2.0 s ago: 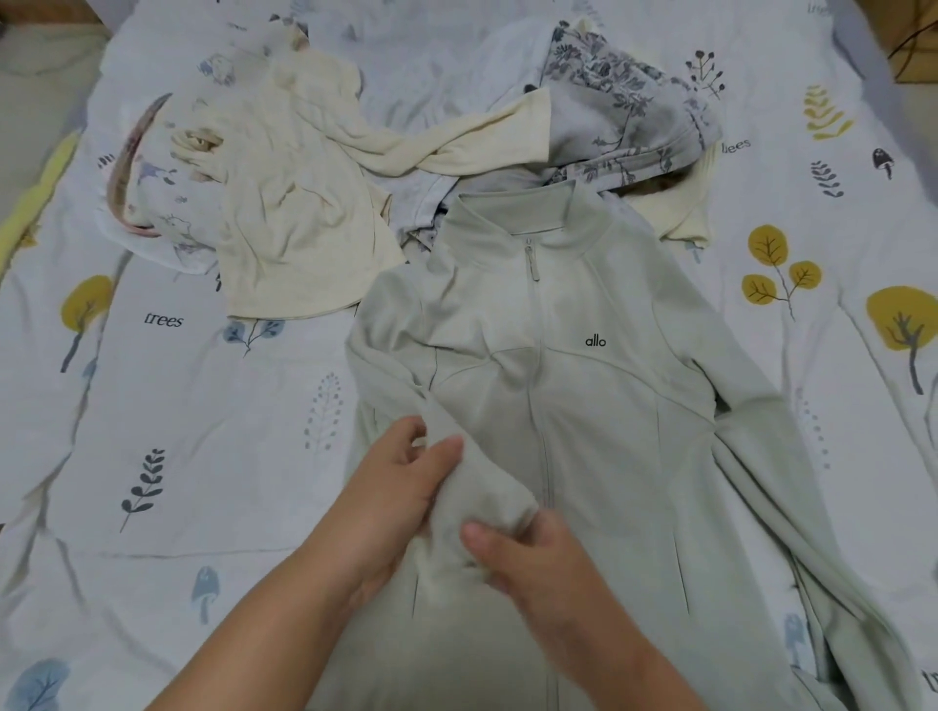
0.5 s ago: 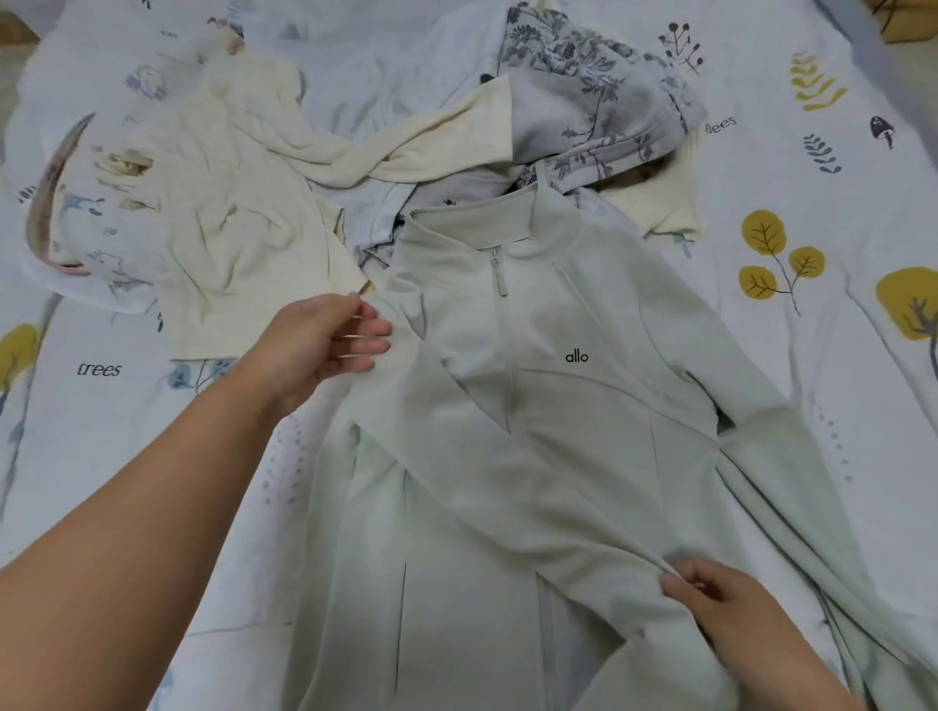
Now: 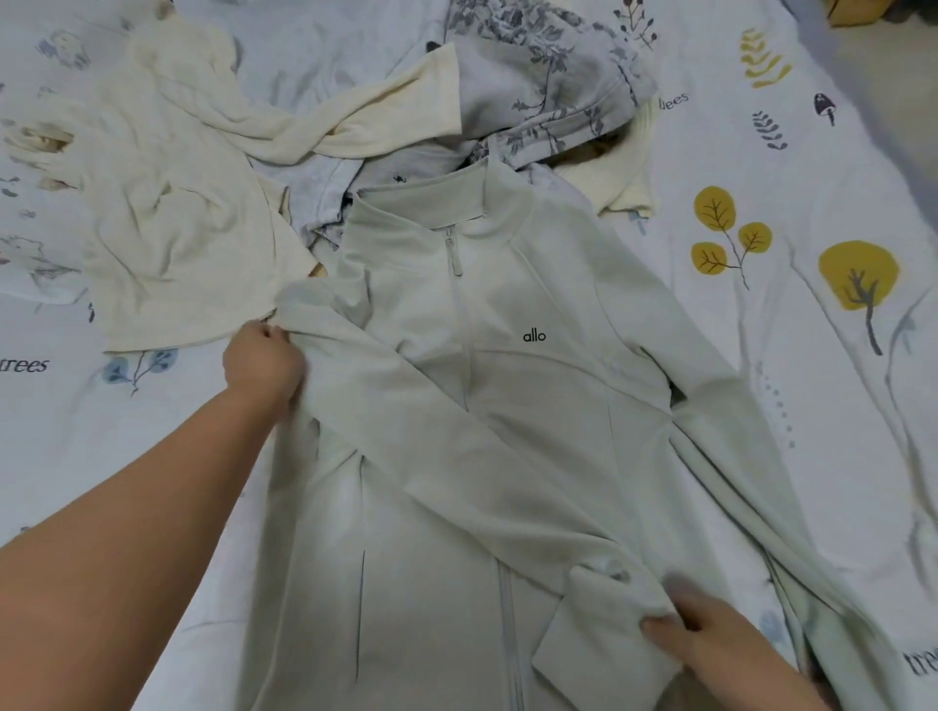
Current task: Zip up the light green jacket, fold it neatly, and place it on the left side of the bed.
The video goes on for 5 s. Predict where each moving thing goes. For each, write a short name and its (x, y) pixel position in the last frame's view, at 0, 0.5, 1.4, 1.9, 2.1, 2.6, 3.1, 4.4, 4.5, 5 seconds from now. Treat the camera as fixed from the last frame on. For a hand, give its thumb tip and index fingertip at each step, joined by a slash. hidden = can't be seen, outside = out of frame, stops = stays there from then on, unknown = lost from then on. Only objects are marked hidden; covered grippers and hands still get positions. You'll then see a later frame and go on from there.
light green zip jacket: (484, 462) (463, 473) (461, 470) (463, 480) (465, 488) (493, 514) (489, 530) (450, 459) stops
left hand: (269, 327)/(279, 346) (268, 357)/(242, 370) (434, 450)/(407, 388) (517, 566)/(502, 498) (522, 565)/(495, 509) (651, 522)/(666, 532) (479, 528)/(522, 540) (529, 311)/(513, 327) (551, 312)/(531, 329) (511, 402)/(478, 445)
right hand: (638, 622)/(645, 620) (676, 657)/(661, 630) (532, 530)/(565, 482) (598, 601)/(604, 540) (745, 558)/(769, 514) (821, 573)/(808, 547) (558, 571)/(546, 551) (589, 392)/(566, 391) (555, 403)/(539, 399) (540, 470)/(535, 453)

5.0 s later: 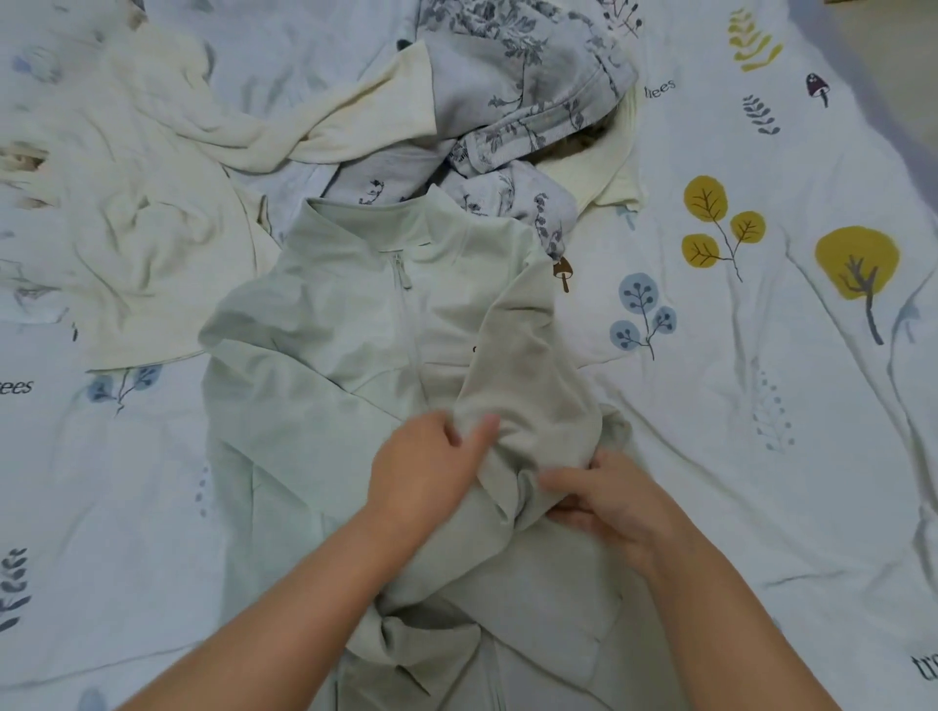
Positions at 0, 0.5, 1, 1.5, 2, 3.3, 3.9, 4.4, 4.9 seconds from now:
light green zip jacket: (432, 469) (432, 487) (433, 496) (440, 496) (438, 505) (440, 492) (439, 502) (449, 515) (450, 519)
left hand: (494, 409)/(461, 455) (429, 433)/(428, 445) (438, 500)/(455, 513) (429, 553)/(402, 561) (360, 621)/(362, 647) (319, 606)/(319, 576) (368, 626)/(348, 559) (392, 675)/(375, 609) outside
right hand: (527, 478)/(522, 460) (560, 456)/(554, 440) (536, 458)/(518, 453) (461, 544)/(466, 532) (481, 540)/(480, 530) (568, 277)/(559, 256) (486, 474)/(495, 404) (559, 662)/(568, 591) outside/(642, 672)

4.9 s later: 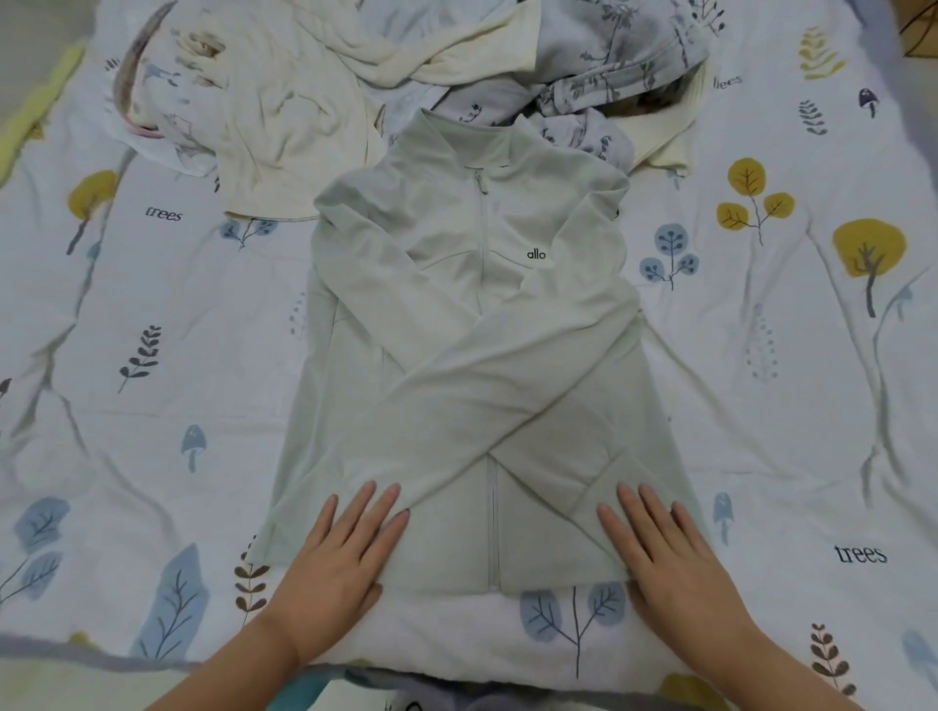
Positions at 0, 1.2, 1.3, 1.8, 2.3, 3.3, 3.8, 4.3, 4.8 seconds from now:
light green zip jacket: (484, 367) (471, 384) (469, 377) (473, 328) (480, 317) (477, 319) (475, 324) (480, 385) (474, 381)
left hand: (368, 586)/(400, 515) (321, 569)/(344, 567) (297, 461)/(333, 451) (354, 247)/(351, 213) (316, 226)/(305, 238) (428, 381)/(427, 351) (401, 441)/(420, 363) (389, 513)/(410, 445) (481, 359)/(482, 327)
right hand: (652, 573)/(611, 501) (663, 538)/(626, 529) (691, 457)/(655, 457) (610, 242)/(612, 229) (652, 239)/(656, 251) (484, 381)/(493, 345) (605, 358)/(648, 348) (616, 432)/(613, 428) (593, 404)/(580, 381)

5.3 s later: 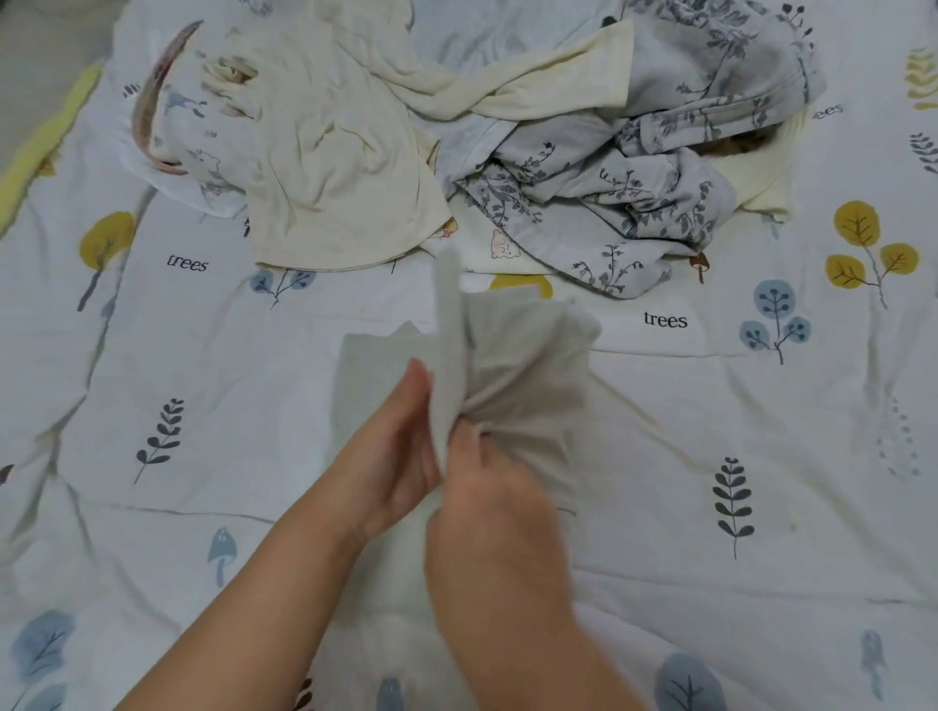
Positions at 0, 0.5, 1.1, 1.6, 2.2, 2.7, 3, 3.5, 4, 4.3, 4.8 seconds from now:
light green zip jacket: (469, 440) (445, 450) (432, 470) (418, 480) (426, 475) (427, 477) (434, 477) (434, 489) (282, 528) (84, 525) (56, 496)
left hand: (444, 360)/(501, 376) (404, 434)/(397, 391) (322, 369)/(330, 410) (329, 446)/(318, 478) (403, 395)/(390, 341) (365, 454)/(327, 411) (382, 425)/(366, 432) (382, 466)/(360, 414) (133, 533)/(125, 464) outside outside
right hand: (454, 463)/(451, 385) (415, 504)/(410, 457) (508, 430)/(534, 400) (462, 475)/(515, 415) (448, 403)/(469, 346) (468, 477)/(494, 422) (472, 432)/(477, 429) (476, 449)/(484, 422) (288, 497)/(292, 471) (39, 497)/(58, 472) (18, 487)/(54, 466)

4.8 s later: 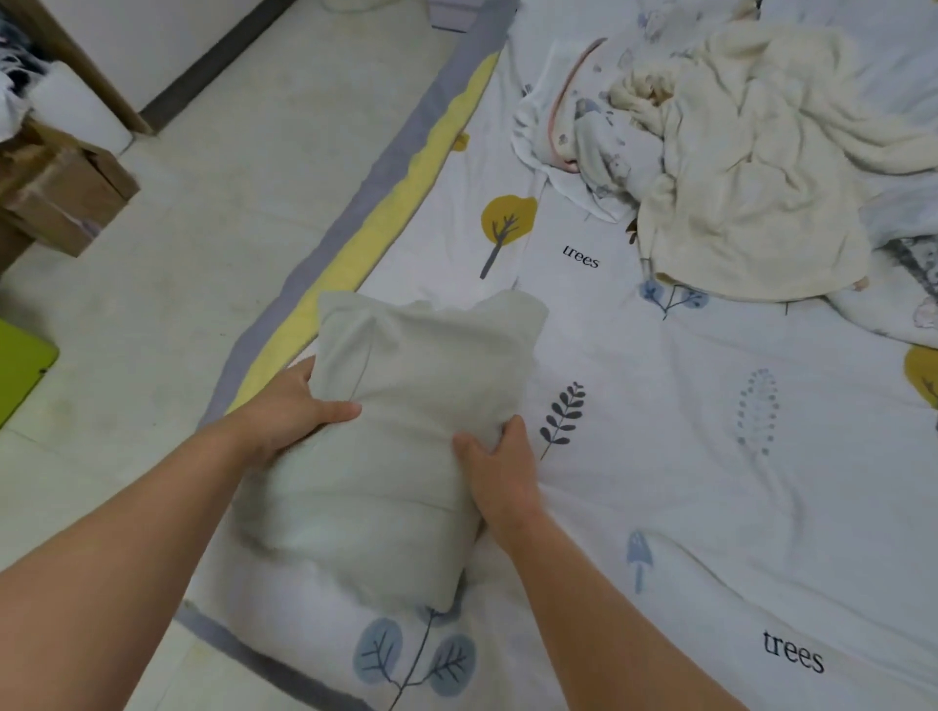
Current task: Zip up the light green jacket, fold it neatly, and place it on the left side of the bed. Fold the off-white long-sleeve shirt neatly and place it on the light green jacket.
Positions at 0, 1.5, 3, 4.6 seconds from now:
light green zip jacket: (396, 440) (375, 363) stops
left hand: (370, 409)/(357, 366) (596, 369)/(591, 384) (726, 171)/(717, 109) unknown
right hand: (458, 433)/(478, 421) (801, 514)/(782, 492) (933, 146)/outside unknown

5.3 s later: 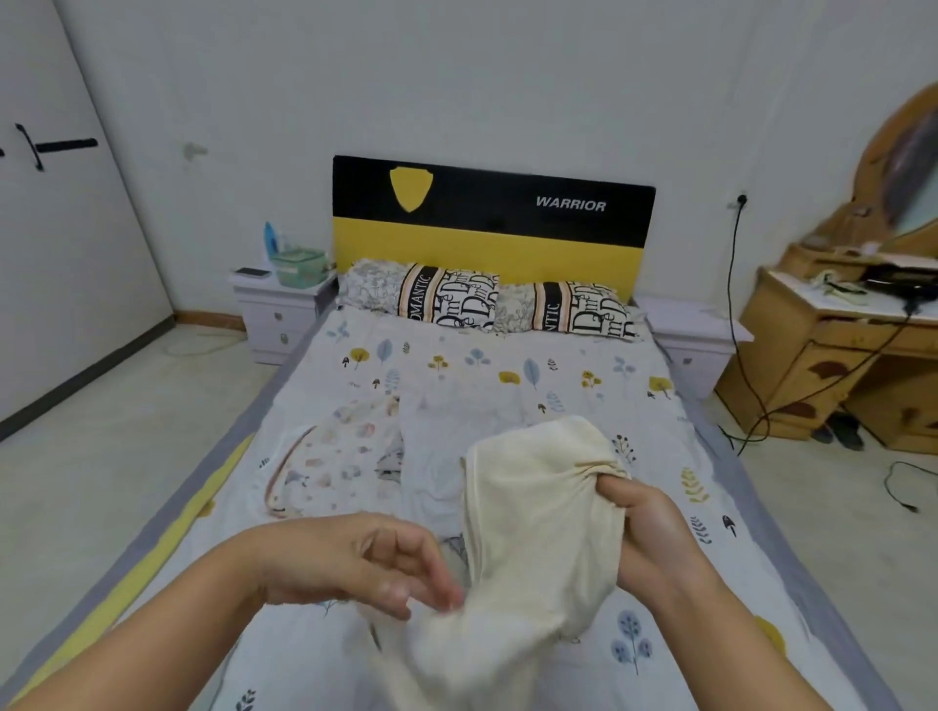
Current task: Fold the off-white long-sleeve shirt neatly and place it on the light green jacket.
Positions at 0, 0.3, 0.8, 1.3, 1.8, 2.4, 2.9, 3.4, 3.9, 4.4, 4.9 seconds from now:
off-white long-sleeve shirt: (520, 557) (524, 565) (495, 541) (538, 550) (513, 548) (492, 537) (510, 512) (468, 518) (490, 584) (513, 625) outside
left hand: (431, 589)/(451, 586) (439, 432)/(486, 474) (486, 499)/(518, 442) (473, 493)/(492, 474) (436, 382)/(458, 390) (599, 293)/(610, 294) (472, 303)/(482, 277) (341, 297)/(350, 292) (341, 352)/(331, 381) (358, 386)/(333, 433) (247, 312)/(232, 369)
right hand: (582, 483)/(551, 466) (553, 546)/(514, 501) (577, 448)/(531, 457) (571, 476)/(563, 436) (644, 447)/(658, 436) (516, 428)/(558, 404) (623, 508)/(615, 512) (673, 554)/(653, 548) (669, 516)/(678, 524) (746, 521)/(741, 551) outside/(885, 451)

